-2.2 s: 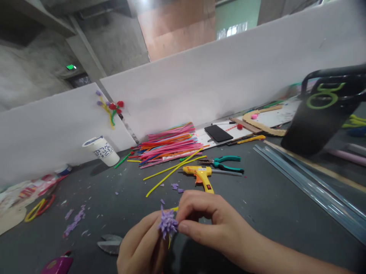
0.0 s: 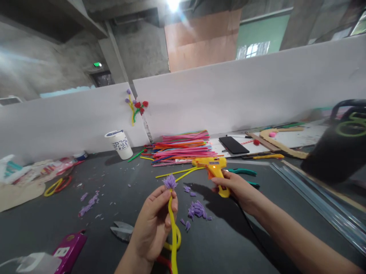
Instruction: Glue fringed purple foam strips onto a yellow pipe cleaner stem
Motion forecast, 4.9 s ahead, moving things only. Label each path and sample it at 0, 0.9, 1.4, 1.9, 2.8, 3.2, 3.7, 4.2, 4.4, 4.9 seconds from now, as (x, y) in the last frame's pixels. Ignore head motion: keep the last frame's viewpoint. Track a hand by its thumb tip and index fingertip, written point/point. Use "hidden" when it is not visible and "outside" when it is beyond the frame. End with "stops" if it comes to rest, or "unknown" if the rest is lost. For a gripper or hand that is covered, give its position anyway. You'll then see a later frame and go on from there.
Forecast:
purple foam flower on yellow pipe cleaner stem: (170, 193) (173, 191) (173, 191) (173, 191) (169, 191) (170, 191) (171, 191) (179, 196) (179, 194) (177, 193)
yellow hot glue gun: (214, 168) (218, 196) (218, 195) (217, 195) (215, 176) (214, 185) (220, 183) stops
left hand: (174, 190)/(174, 197) (175, 187)/(174, 192) (175, 187)/(173, 193) (175, 187)/(173, 194) (171, 186)/(171, 192) (173, 187)/(173, 192) (174, 188)/(174, 192) (181, 191)/(183, 196) (182, 192)/(184, 195) (180, 192)/(180, 192)
right hand: (211, 178)/(210, 177) (204, 205)/(198, 200) (202, 205)/(192, 195) (202, 203)/(192, 194) (209, 187)/(209, 187) (212, 188)/(213, 184) (187, 197)/(186, 189) (187, 196)/(192, 191) (187, 196)/(195, 192) (191, 194)/(193, 199)

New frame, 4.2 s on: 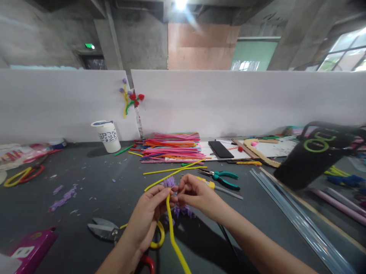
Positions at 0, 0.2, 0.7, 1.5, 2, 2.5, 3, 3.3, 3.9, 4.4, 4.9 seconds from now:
purple foam flower on yellow pipe cleaner stem: (169, 193) (169, 191) (167, 190) (176, 195) (177, 195) (178, 195) (177, 201) (181, 210) (180, 210) stops
small purple foam petal: (175, 195) (178, 195) (178, 188) (182, 192) (182, 192) (183, 193) (186, 201) hidden hidden hidden hidden
left hand: (171, 188)/(172, 193) (172, 189)/(174, 193) (170, 189)/(170, 189) (179, 196)/(178, 200) (178, 197)/(179, 202) (178, 198)/(179, 206) (172, 201)/(177, 203) (172, 212)/(181, 210) (171, 214)/(179, 210) (164, 215)/(179, 210) (165, 216)/(178, 212)
right hand: (176, 194)/(181, 189) (177, 194)/(185, 190) (180, 192)/(183, 196) (184, 189)/(184, 194) (183, 192)/(183, 192) (184, 192)/(185, 196) (190, 196)/(193, 204) (190, 206)/(195, 215) (190, 209)/(194, 213) stops

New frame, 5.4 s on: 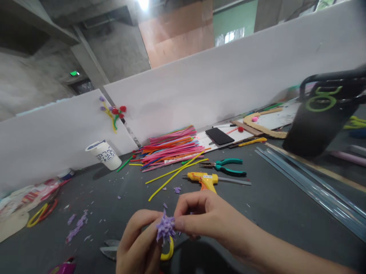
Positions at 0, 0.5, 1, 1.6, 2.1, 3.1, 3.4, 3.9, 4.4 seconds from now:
purple foam flower on yellow pipe cleaner stem: (166, 228) (166, 229) (167, 229) (153, 207) (163, 202) (158, 206) (162, 208) (164, 202) (157, 202)
left hand: (156, 233)/(166, 226) (158, 232)/(167, 227) (159, 232)/(169, 225) (155, 208)/(157, 208) (166, 202)/(169, 207) (160, 205)/(159, 213) (164, 211)/(158, 217) (163, 201)/(171, 207) (158, 201)/(158, 206)
right hand: (170, 227)/(178, 229) (167, 230)/(179, 230) (166, 229)/(178, 229) (173, 218)/(180, 223) (172, 206)/(179, 214) (163, 230)/(170, 239) (160, 241)/(171, 253) (163, 228)/(170, 243) (159, 245)/(166, 267)

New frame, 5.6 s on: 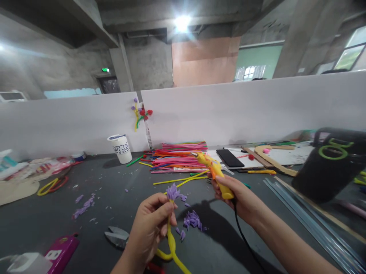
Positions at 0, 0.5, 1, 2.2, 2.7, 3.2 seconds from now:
purple foam flower on yellow pipe cleaner stem: (172, 199) (181, 204) (199, 218) (176, 199) (174, 200) (173, 199)
yellow hot glue gun: (216, 171) (230, 184) (226, 203) (228, 220) (231, 227) (228, 230)
left hand: (175, 201)/(172, 209) (184, 206)/(183, 215) (203, 222)/(199, 230) (178, 200)/(180, 205) (176, 203)/(174, 213) (174, 207)/(177, 217)
right hand: (213, 178)/(213, 182) (214, 195)/(212, 191) (209, 212)/(207, 214) (211, 224)/(213, 236) (212, 230)/(214, 246) (205, 233)/(212, 249)

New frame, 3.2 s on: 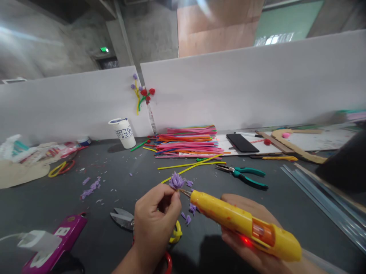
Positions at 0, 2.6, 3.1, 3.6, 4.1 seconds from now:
yellow hot glue gun: (246, 225) hidden (241, 230) (241, 230) (232, 199)
left hand: (179, 195)/(182, 206) (180, 194)/(177, 206) (180, 195)/(178, 208) (180, 194)/(177, 206) (177, 190)/(172, 199)

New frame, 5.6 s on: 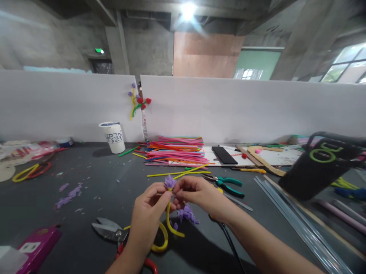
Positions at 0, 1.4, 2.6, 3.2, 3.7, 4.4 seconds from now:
purple foam flower on yellow pipe cleaner stem: (170, 190) (173, 191) (176, 192) (171, 199) (172, 202) (171, 206)
small purple foam petal: (173, 196) (178, 199) (180, 196) (181, 203) hidden hidden
left hand: (173, 192)/(173, 197) (176, 200)/(174, 213) (173, 203)/(178, 214) (164, 207)/(174, 208) (161, 212)/(173, 210) (163, 212)/(169, 212)
right hand: (174, 194)/(176, 193) (183, 197)/(185, 205) (184, 198)/(181, 202) (183, 208)/(182, 212) (186, 209)/(185, 214) (183, 210)/(186, 217)

